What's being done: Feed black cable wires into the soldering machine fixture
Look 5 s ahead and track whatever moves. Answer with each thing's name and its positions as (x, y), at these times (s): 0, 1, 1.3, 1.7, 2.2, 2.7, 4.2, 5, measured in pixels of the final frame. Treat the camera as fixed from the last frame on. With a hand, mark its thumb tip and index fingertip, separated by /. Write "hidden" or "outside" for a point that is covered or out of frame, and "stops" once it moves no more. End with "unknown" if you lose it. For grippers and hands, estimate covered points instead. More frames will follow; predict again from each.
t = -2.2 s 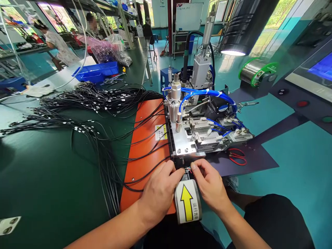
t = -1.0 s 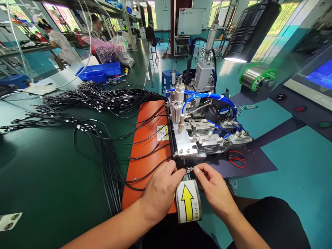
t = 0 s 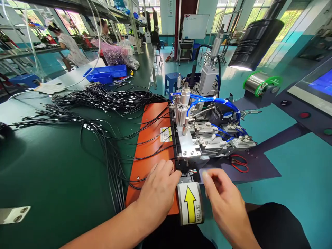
black cable with stripped end: (136, 188) (144, 171) stops
left hand: (172, 178)/(177, 180) (208, 236)/(214, 219) unknown
right hand: (199, 174)/(198, 180) (179, 200)/(177, 212) (157, 209)/(162, 227) (175, 235)/(173, 223) (197, 193)/(194, 189) (205, 185)/(201, 179) (204, 187)/(200, 177) (203, 191)/(198, 175)

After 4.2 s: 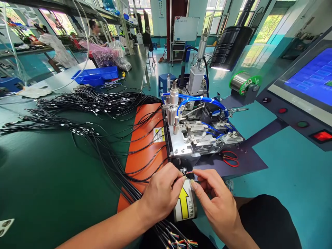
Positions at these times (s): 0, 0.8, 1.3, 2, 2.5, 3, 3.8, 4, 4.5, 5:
left hand: (182, 178)/(182, 183) (182, 177)/(182, 182) (182, 177)/(181, 182) (181, 177)/(181, 183) (184, 181)/(183, 189) (183, 179)/(183, 186) (182, 178)/(182, 184) (181, 178)/(181, 184) (180, 179)/(181, 184) (176, 178)/(185, 175)
right hand: (197, 184)/(193, 174) (196, 187)/(191, 172) (198, 187)/(195, 170) (197, 184)/(193, 171) (193, 185)/(188, 173) (197, 182)/(192, 171) (195, 191)/(188, 176) (203, 178)/(199, 172) (192, 170)/(192, 181) (190, 167)/(188, 174)

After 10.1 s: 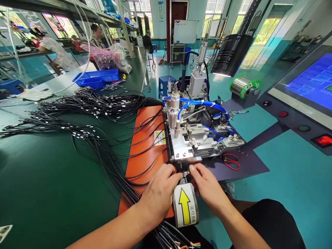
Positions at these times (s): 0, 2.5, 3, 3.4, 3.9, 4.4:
black cable with stripped end: (140, 184) (145, 175) stops
small bunch of black cables with connectors: hidden (134, 108) (135, 159) (139, 163) stops
left hand: (178, 181)/(184, 181) (146, 94)/(150, 100) (177, 201)/(186, 202) (178, 200)/(180, 200) (179, 194)/(172, 205) (179, 194)/(174, 203)

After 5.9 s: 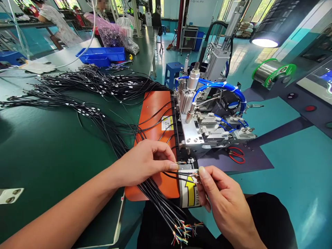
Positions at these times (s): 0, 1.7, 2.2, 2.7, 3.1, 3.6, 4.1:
small bunch of black cables with connectors: (143, 137) hidden (153, 77) hidden hidden hidden hidden
black cable with stripped end: hidden hidden hidden hidden hidden (162, 166) (149, 167)
right hand: (200, 170)/(198, 189) (188, 173)/(184, 181) (190, 175)/(185, 182) (202, 184)/(198, 192) (218, 183)/(210, 189) (215, 193)/(200, 183) (214, 176)/(209, 169)

